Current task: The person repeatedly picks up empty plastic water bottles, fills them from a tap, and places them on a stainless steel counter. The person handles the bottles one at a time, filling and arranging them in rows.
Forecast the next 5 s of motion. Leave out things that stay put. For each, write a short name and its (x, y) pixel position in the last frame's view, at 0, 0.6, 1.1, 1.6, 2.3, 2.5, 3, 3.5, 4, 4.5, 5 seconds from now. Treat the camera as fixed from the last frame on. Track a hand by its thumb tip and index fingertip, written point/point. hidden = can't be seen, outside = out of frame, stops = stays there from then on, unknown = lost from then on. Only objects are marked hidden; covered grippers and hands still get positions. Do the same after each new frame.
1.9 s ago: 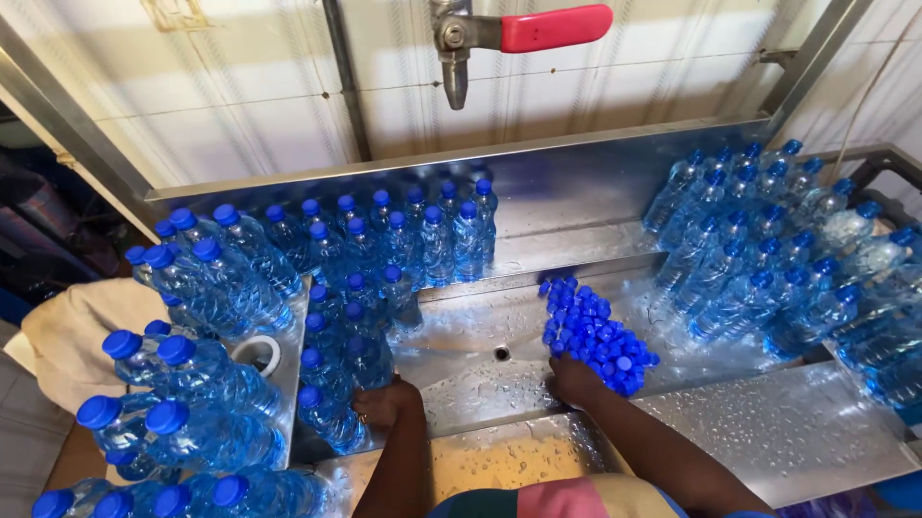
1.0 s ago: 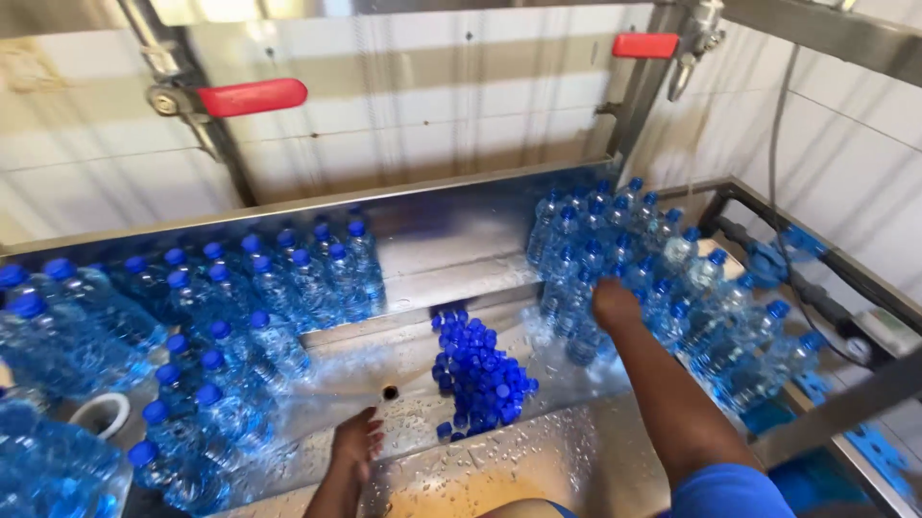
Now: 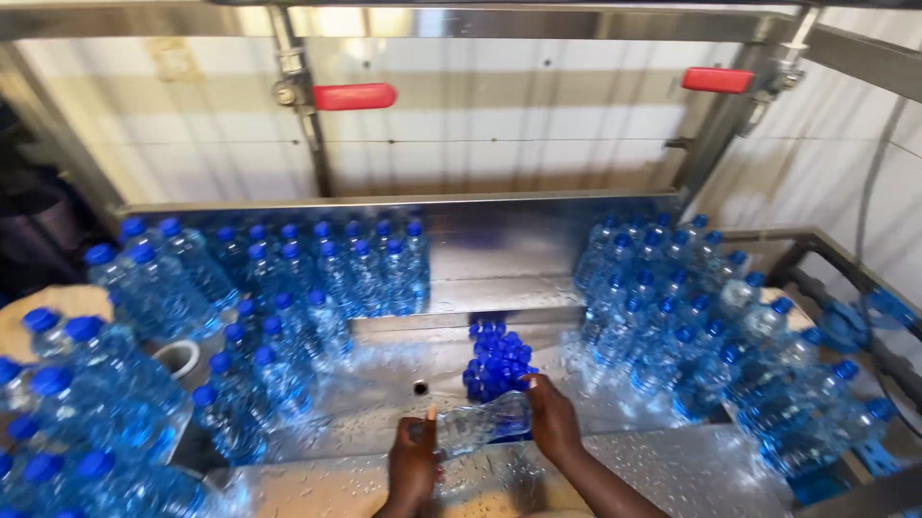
clear blue plastic water bottle: (483, 424) (432, 421) (406, 425) (334, 359) (322, 352) stops
clear blue plastic water bottle: hidden hidden hidden hidden hidden (649, 351) (646, 356) (640, 379) (452, 424) (388, 439) (355, 431)
blue bottle cap: (527, 384) (481, 414) (454, 393) (327, 335) (311, 327) stops
blue bottle cap: hidden hidden hidden hidden hidden (501, 396) (502, 393) (503, 389) (505, 384) (442, 403) (405, 399)
left hand: (432, 409)/(430, 431) (373, 399)/(371, 413) (380, 476)/(364, 438) (376, 434)/(362, 412) (398, 379)/(374, 373) (393, 381)/(379, 377) (420, 404)/(410, 404) (456, 427)/(453, 424) (410, 415)/(410, 441) (335, 428)/(346, 433) (336, 472)/(320, 432)
right hand: (538, 380)/(520, 382) (493, 393)/(490, 422) (461, 380)/(462, 393) (330, 347)/(339, 331) (482, 431)/(485, 421) (510, 410)/(489, 392) (656, 321)/(667, 322) (633, 363)/(629, 348) (515, 392)/(507, 370) (440, 385)/(451, 406) (400, 371)/(424, 422)

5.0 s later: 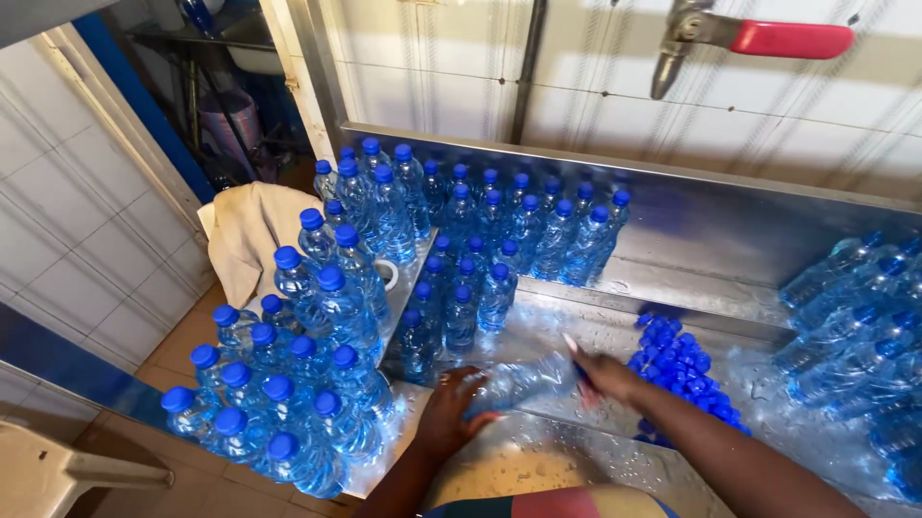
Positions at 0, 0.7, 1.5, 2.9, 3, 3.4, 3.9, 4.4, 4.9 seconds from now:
clear blue plastic water bottle: (521, 384) (453, 341) stops
clear blue plastic water bottle: hidden hidden (873, 401) (830, 380) (829, 384) (736, 417) (607, 427) (577, 417) (526, 350)
blue bottle cap: (579, 370) (519, 341) (451, 309) stops
blue bottle cap: hidden hidden hidden hidden hidden (839, 400) (696, 421) (651, 412) (570, 322)
left hand: (499, 415)/(488, 374) (489, 389)/(453, 357) (594, 405)/(591, 407) (623, 438)/(613, 426) (625, 436)/(617, 425) (607, 385)/(621, 405) (555, 398)/(561, 420) (523, 378)/(523, 405) (509, 393)/(487, 356)
right hand: (573, 340)/(586, 396) (568, 350)/(576, 340) (665, 429)/(656, 429) (836, 347)/(838, 349) (838, 346)/(846, 354) (762, 375)/(756, 369) (670, 403)/(670, 394) (648, 394)/(646, 416) (550, 326)/(553, 330)

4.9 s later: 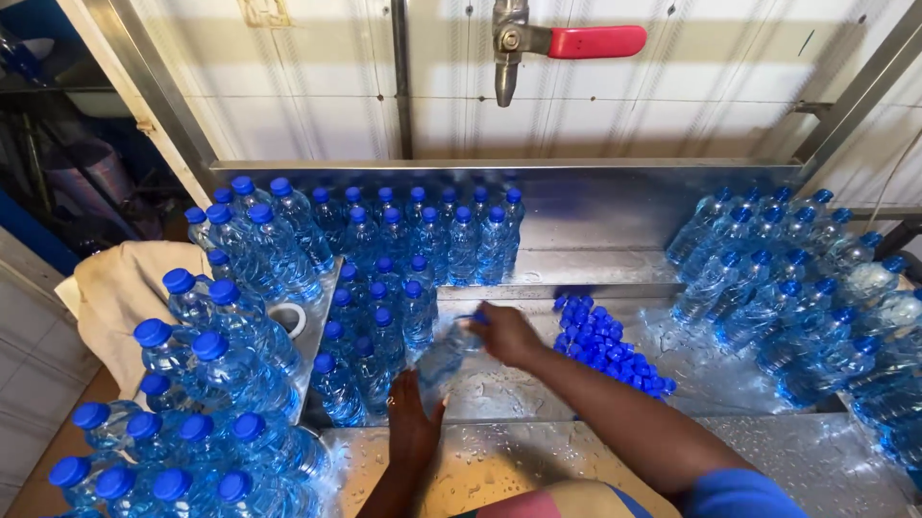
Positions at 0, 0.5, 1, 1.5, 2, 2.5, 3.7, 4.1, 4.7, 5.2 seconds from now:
clear blue plastic water bottle: (447, 354) (404, 346) stops
clear blue plastic water bottle: hidden hidden (823, 375) (823, 375) (790, 385) (759, 399) (468, 402) (432, 377) (385, 374) (385, 374)
blue bottle cap: (478, 318) (400, 318) stops
blue bottle cap: hidden hidden hidden (611, 399) hidden hidden (527, 374) (477, 333) (378, 345) (378, 345)
left hand: (443, 400)/(414, 368) (445, 410)/(428, 388) (519, 410)/(507, 389) (538, 408)/(529, 399) (577, 405)/(566, 396) (568, 404)/(561, 403) (412, 394)/(417, 413) (418, 415)/(389, 383) (436, 402)/(420, 378) (506, 403)/(494, 382)
right hand: (468, 325)/(472, 328) (485, 340)/(486, 318) (553, 430)/(553, 408) (594, 393)/(590, 388) (800, 347)/(804, 345) (737, 366)/(743, 365) (524, 350)/(542, 378) (465, 329)/(467, 341) (530, 360)/(526, 343) (575, 392)/(564, 387)

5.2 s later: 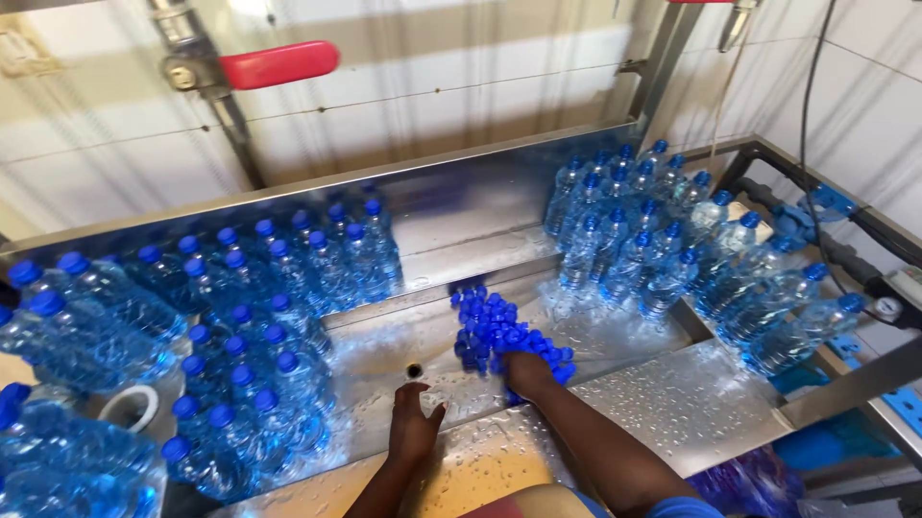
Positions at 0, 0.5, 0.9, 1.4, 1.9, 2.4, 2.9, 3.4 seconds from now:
clear blue plastic water bottle: (800, 337) (800, 337) (802, 334) (778, 342) (520, 367) (433, 401) (426, 404) (401, 372)
blue bottle cap: hidden (773, 282) (722, 298) (654, 319) (579, 342) (488, 364) (455, 344) (426, 325)
left hand: (444, 403)/(429, 386) (495, 385)/(485, 370) (527, 380)/(516, 368) (520, 381)/(510, 370) (464, 372)/(472, 373) (375, 409)/(383, 406) (365, 406)/(375, 412) (397, 434)/(357, 399)
right hand: (510, 372)/(500, 370) (754, 281)/(757, 279) (822, 281)/(829, 293) (807, 297)/(809, 298) (567, 321)/(553, 329) (477, 360)/(481, 339) (475, 349)/(488, 370) (428, 314)/(435, 326)

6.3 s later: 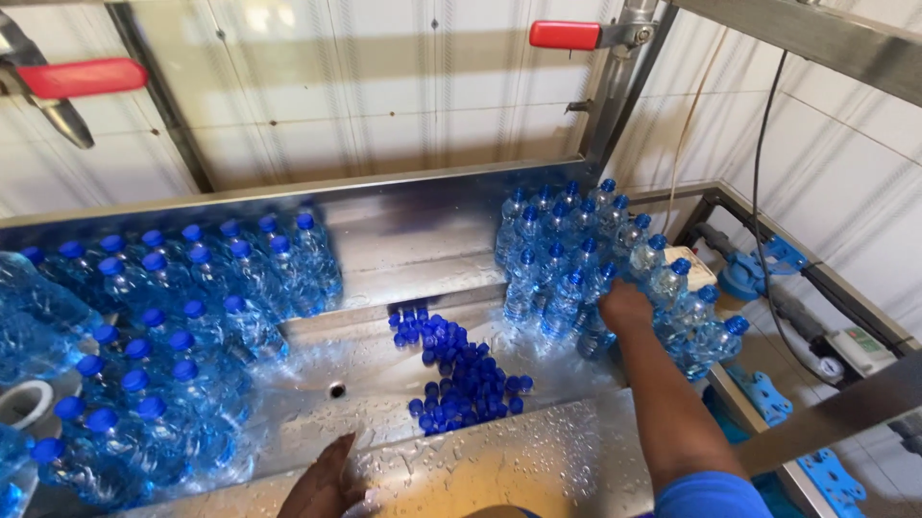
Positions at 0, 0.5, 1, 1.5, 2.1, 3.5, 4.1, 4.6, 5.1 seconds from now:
clear blue plastic water bottle: (599, 329) (471, 396) (369, 441) (336, 426) (330, 428) (272, 367) (244, 363) stops
clear blue plastic water bottle: (706, 350) (706, 350) (706, 350) (706, 350) (706, 350) (706, 350) (706, 350) (706, 350) (681, 357)
blue bottle cap: hidden (507, 356) (416, 408) (383, 397) (382, 392) (250, 349) (218, 337) stops
left hand: (345, 434)/(350, 430) (357, 432)/(372, 432) (319, 434)/(322, 456) (285, 428)/(294, 432) (268, 434)/(283, 443) (291, 448)/(264, 417) (304, 454)/(289, 426) (370, 445)/(361, 412) (405, 436)/(395, 400)
right hand: (601, 294)/(614, 290) (499, 352)/(498, 337) (429, 381)/(413, 382) (410, 380)/(391, 374) (403, 383)/(401, 380) (265, 363)/(273, 338) (413, 411)/(425, 375) (510, 379)/(501, 364) (714, 313)/(715, 321)

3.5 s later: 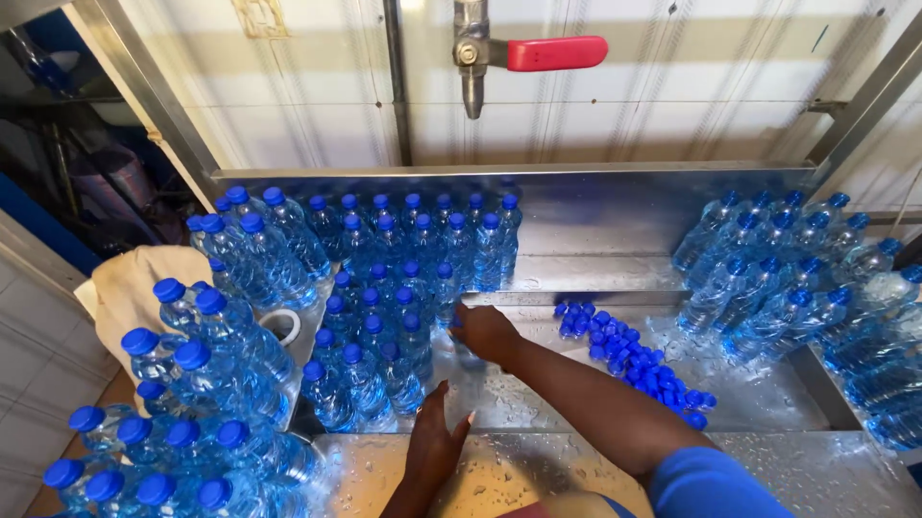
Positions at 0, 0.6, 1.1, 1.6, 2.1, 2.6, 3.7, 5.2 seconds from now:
clear blue plastic water bottle: (460, 337) (436, 329) stops
clear blue plastic water bottle: outside outside outside (908, 414) (904, 418) (807, 405) (517, 440) (433, 360)
blue bottle cap: (457, 318) (431, 302) stops
blue bottle cap: hidden hidden (675, 390) hidden hidden hidden (592, 422) (429, 331)
left hand: (471, 415)/(445, 381) (480, 423)/(461, 394) (527, 428)/(519, 394) (565, 428)/(556, 391) (567, 432)/(558, 395) (573, 428)/(559, 409) (468, 412)/(487, 429) (489, 433)/(479, 403)
right hand: (448, 331)/(453, 309) (559, 404)/(570, 371) (676, 395)/(668, 377) outside outside (824, 394)/(817, 366) (587, 426)/(588, 406) (570, 407)/(578, 386)

